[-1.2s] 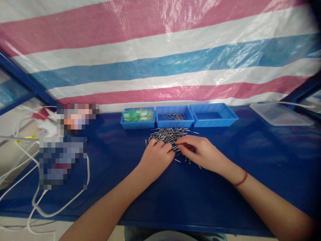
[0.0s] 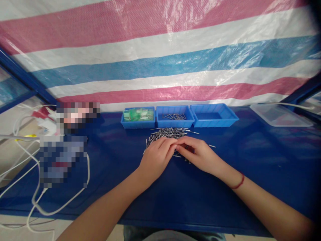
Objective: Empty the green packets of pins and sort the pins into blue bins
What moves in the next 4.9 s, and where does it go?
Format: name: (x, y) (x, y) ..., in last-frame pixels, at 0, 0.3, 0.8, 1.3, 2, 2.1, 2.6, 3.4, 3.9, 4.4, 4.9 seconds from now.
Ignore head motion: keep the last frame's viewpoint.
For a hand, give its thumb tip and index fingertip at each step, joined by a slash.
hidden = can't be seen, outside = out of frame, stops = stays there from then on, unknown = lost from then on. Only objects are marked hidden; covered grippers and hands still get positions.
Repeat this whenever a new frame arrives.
silver metal pin: hidden (174, 143) (176, 142) (176, 144) (176, 134) (174, 123) (172, 117) hidden hidden hidden hidden
left hand: (175, 147)/(178, 143) (176, 146)/(173, 147) (175, 146)/(177, 144) (175, 147)/(177, 145) (172, 146)/(173, 137) (169, 146)/(171, 137) (163, 146)/(167, 143) (163, 152)/(162, 153) (160, 152)/(165, 153) (161, 147)/(167, 142) (162, 143)/(169, 139)
right hand: (176, 147)/(172, 148) (176, 147)/(173, 148) (176, 145)/(175, 146) (178, 148)/(178, 145) (179, 136)/(179, 135) (178, 126)/(176, 125) (178, 123)/(175, 119) (179, 142)/(175, 142) (177, 146)/(173, 146) (176, 147)/(172, 148) (174, 149)/(170, 147)

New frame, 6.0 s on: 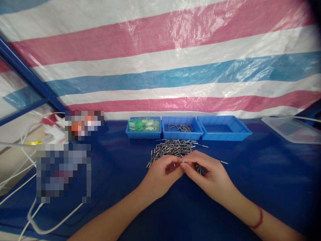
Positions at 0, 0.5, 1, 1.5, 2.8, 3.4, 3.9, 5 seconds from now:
silver metal pin: (182, 162) (180, 160) (186, 122) hidden hidden hidden hidden hidden
silver metal pin: hidden hidden hidden hidden hidden (184, 162) (183, 163) (188, 124)
left hand: (187, 168)/(186, 170) (180, 163)/(178, 164) (177, 166)/(178, 163) (160, 155)/(166, 154) (182, 166)/(182, 169) (188, 167)/(187, 168) (188, 168)/(186, 169) (175, 162)/(170, 165)
right hand: (183, 165)/(181, 167) (185, 164)/(179, 164) (189, 127)/(188, 130) (192, 147)/(189, 147) (184, 165)/(179, 165) (185, 164)/(185, 165) (187, 166)/(182, 164) (191, 128)/(190, 128)

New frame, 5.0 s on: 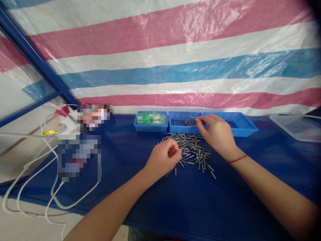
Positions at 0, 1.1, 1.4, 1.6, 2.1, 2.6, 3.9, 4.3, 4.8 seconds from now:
left hand: (181, 152)/(176, 155) (177, 154)/(176, 155) (177, 153)/(177, 153) (178, 153)/(177, 154) (177, 152)/(176, 153) (179, 152)/(178, 152) (172, 148)/(174, 147) (174, 153)/(176, 153) (177, 154)/(176, 154)
right hand: (197, 121)/(196, 122) (194, 146)/(191, 148) (186, 161)/(184, 160) (188, 158)/(184, 158) (187, 158)/(184, 156) (188, 154)/(186, 157) (204, 144)/(198, 145) (195, 149)/(181, 140) (182, 146)/(180, 146)

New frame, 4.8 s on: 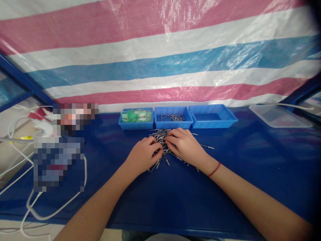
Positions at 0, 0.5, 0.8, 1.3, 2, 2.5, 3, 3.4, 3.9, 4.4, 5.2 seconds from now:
silver metal pin: hidden hidden hidden (167, 143) (169, 145) (168, 145) (176, 120) (176, 120) hidden hidden hidden
left hand: (162, 151)/(162, 151) (163, 151)/(162, 152) (162, 151)/(162, 152) (166, 147)/(164, 139) (167, 147)/(169, 145) (167, 147)/(169, 148) (164, 147)/(167, 138) (157, 144)/(160, 138) (173, 163)/(164, 137) (171, 158)/(165, 138) (166, 146)/(168, 146)
right hand: (167, 142)/(166, 143) (170, 142)/(169, 144) (171, 143)/(170, 144) (171, 145)/(170, 147) (167, 149)/(165, 150) (170, 147)/(171, 147) (180, 122)/(178, 121) (180, 126)/(175, 123) (169, 141)/(166, 142) (169, 142)/(168, 143) (166, 145)/(163, 144)

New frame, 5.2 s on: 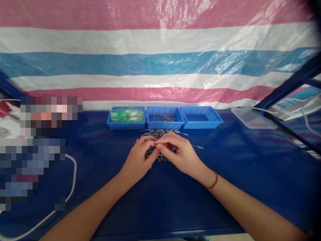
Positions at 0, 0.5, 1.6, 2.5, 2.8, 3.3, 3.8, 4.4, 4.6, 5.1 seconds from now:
silver metal pin: hidden hidden hidden hidden hidden (172, 141) (163, 147) (164, 148) (165, 150) hidden
left hand: (158, 148)/(161, 148) (154, 145)/(154, 146) (163, 165)/(156, 137) unknown
right hand: (159, 147)/(156, 146) (159, 145)/(155, 144) (186, 145)/(178, 145) (179, 146)/(179, 150) (177, 148)/(179, 150) (176, 143)/(174, 145) (164, 151)/(161, 150) (167, 153)/(169, 151) (168, 153)/(170, 155) (186, 123)/(181, 118)

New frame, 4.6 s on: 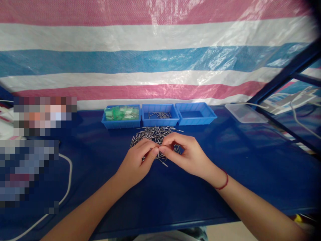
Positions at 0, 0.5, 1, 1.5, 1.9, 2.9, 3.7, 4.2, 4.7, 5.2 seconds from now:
silver metal pin: hidden hidden hidden (161, 145) (156, 144) (157, 144) (158, 137) hidden hidden hidden
left hand: (157, 150)/(161, 149) (164, 165)/(160, 141) (162, 158)/(157, 137) (160, 150)/(160, 148) (155, 147)/(155, 146) (156, 148)/(156, 147) (154, 145)/(156, 136) (161, 157)/(160, 139) (163, 157)/(157, 136) (161, 155)/(156, 138)
right hand: (161, 150)/(164, 152) (180, 119)/(175, 115) (180, 143)/(179, 146) (164, 145)/(164, 148) (156, 147)/(155, 149) (158, 148)/(159, 146) (163, 138)/(163, 139) (179, 128)/(177, 132) (170, 143)/(165, 143) (168, 142)/(166, 144)

